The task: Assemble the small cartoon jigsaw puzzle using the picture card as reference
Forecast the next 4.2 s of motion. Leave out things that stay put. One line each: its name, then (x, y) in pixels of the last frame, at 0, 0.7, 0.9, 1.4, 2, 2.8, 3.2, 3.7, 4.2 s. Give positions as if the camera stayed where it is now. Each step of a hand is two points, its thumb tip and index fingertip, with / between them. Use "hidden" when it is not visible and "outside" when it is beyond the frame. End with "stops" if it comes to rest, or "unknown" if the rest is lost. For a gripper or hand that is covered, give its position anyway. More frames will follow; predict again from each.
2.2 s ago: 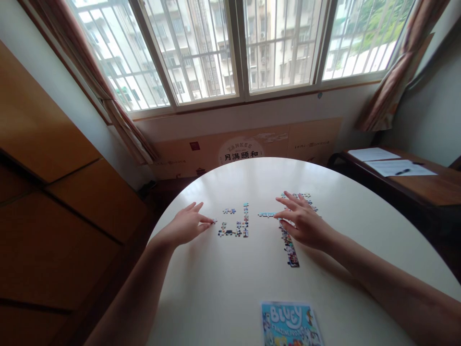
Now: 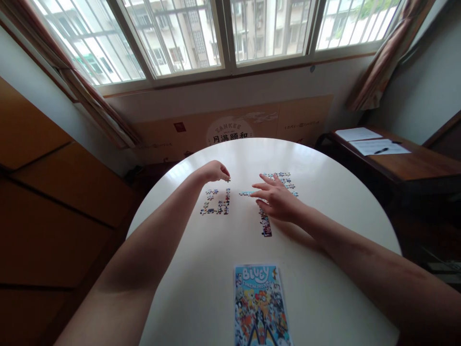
light blue corner puzzle piece: (228, 180) (236, 192) stops
left hand: (229, 181)/(229, 180) (234, 193)/(237, 192) (234, 193)/(237, 193) (235, 193)/(239, 194) (236, 195)/(238, 195) (224, 160)/(219, 170) (207, 166)/(191, 176) (194, 179)/(188, 188) (193, 180)/(188, 189)
right hand: (259, 202)/(250, 200) (256, 200)/(250, 198) (256, 200)/(248, 198) (254, 200)/(250, 197) (265, 190)/(258, 189) (273, 186)/(263, 186) (274, 180)/(266, 176) (274, 181)/(267, 178) (278, 179)/(271, 175)

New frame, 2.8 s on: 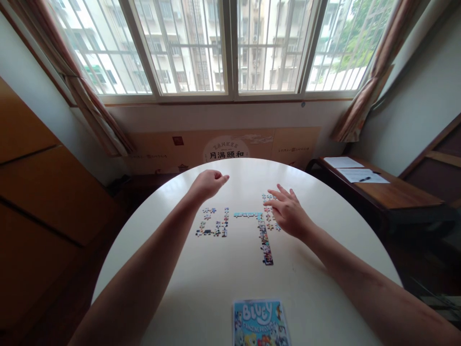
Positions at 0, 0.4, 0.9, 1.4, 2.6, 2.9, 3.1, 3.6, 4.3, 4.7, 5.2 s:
left hand: (228, 178)/(221, 188) (214, 184)/(196, 193) (194, 196)/(188, 205) (194, 197)/(187, 206) (207, 204)/(200, 213) (200, 199)/(192, 209) (198, 202)/(188, 211) (199, 213)/(194, 221) (195, 211)/(201, 212) (200, 209)/(206, 211) (219, 213)/(226, 210)
right hand: (274, 208)/(264, 207) (277, 202)/(269, 198) (278, 204)/(270, 200) (282, 202)/(275, 197) (274, 212)/(267, 212) (275, 213)/(267, 211) (273, 215)/(265, 214) stops

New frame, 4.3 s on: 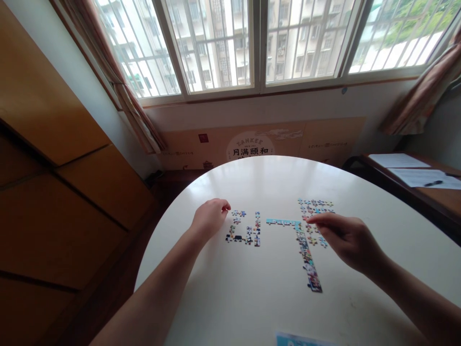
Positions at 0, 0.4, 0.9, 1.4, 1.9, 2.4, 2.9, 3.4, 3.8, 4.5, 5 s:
blue patterned edge puzzle piece: (258, 215) (258, 215) (258, 214) (255, 213) (246, 215) (245, 214) (273, 227) (269, 226) (274, 225) (269, 227) (270, 226)
left hand: (224, 210)/(230, 212) (229, 209)/(236, 211) (249, 215)/(257, 212) (247, 216)/(257, 214) (246, 216)/(249, 216) (247, 217)/(248, 219) (269, 227)/(270, 227) (272, 228)/(266, 225) (239, 200)/(239, 199) (235, 200)/(238, 198) (235, 200)/(238, 199)
right hand: (319, 227)/(307, 225) (319, 225)/(307, 226) (317, 226)/(305, 226) (320, 223)/(307, 223) (322, 222)/(308, 222) (320, 224)/(307, 223) (297, 234)/(288, 232) (275, 232)/(272, 236) (277, 224)/(275, 228) (272, 226)/(270, 230) (274, 225)/(269, 224)

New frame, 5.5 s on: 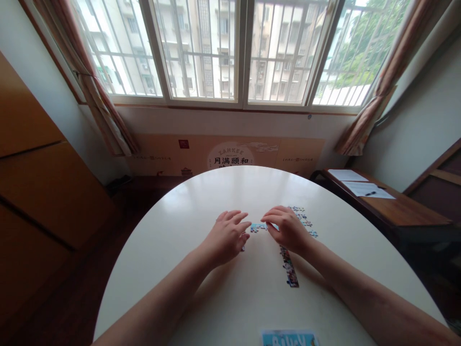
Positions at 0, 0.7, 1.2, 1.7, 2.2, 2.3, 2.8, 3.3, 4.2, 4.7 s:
left hand: (246, 234)/(253, 226) (248, 234)/(253, 229) (245, 232)/(252, 224) (251, 237)/(255, 229) (213, 199)/(217, 214) (212, 199)/(213, 220) (214, 210)/(215, 225) (218, 206)/(208, 220) (224, 205)/(212, 219) (213, 212)/(219, 212)
right hand: (268, 223)/(261, 224) (263, 231)/(257, 233) (286, 218)/(272, 219) (284, 227)/(269, 226) (295, 214)/(277, 213) (300, 211)/(284, 214) (308, 218)/(300, 227) (308, 221)/(304, 230) (308, 230)/(300, 238) (305, 231)/(301, 243)

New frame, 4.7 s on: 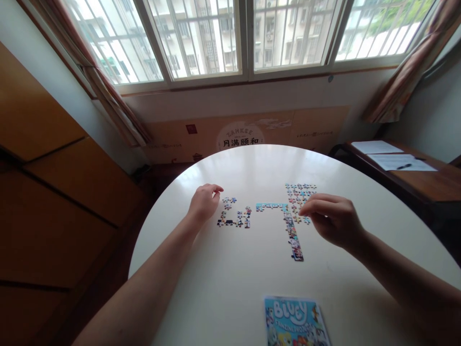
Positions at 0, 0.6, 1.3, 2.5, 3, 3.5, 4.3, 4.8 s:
pale blue cartoon puzzle piece: (226, 200) (226, 200) (228, 198) (267, 218) (259, 215) stops
left hand: (217, 193)/(223, 192) (226, 199)/(230, 197) (230, 200)/(229, 198) (217, 183)/(219, 182) (205, 181)/(209, 180) (207, 182)/(211, 181) (209, 183)/(213, 182) (212, 180)/(213, 192)
right hand: (309, 209)/(303, 221) (312, 208)/(302, 217) (305, 211)/(296, 222) (273, 219)/(267, 221) (263, 215)/(259, 217) (264, 212)/(258, 213) (269, 210)/(259, 202) (274, 212)/(286, 218)

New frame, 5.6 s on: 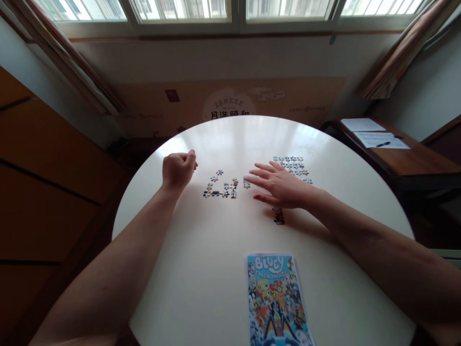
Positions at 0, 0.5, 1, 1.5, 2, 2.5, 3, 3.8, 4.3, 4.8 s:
dark-patterned cartoon puzzle piece: (210, 186) (210, 186) (210, 186) (210, 186) (210, 186) (210, 186) (204, 186) (199, 185) (238, 180) (243, 185)
left hand: (193, 153)/(197, 169) (204, 164)/(209, 162) (212, 175)/(221, 177) (203, 189)/(207, 189) (205, 191)/(206, 189) (196, 182)/(198, 182) (197, 187)/(206, 186) (192, 188)/(194, 187) (231, 182)/(233, 183) (243, 186)/(241, 185)
right hand: (253, 198)/(244, 182) (259, 182)/(252, 184) (260, 183)/(256, 185) (259, 184)/(255, 186) (258, 184)/(253, 187) (257, 185)/(252, 187) (258, 184)/(253, 188) (258, 185)/(253, 188) (254, 183)/(246, 185) (249, 187)/(245, 190)

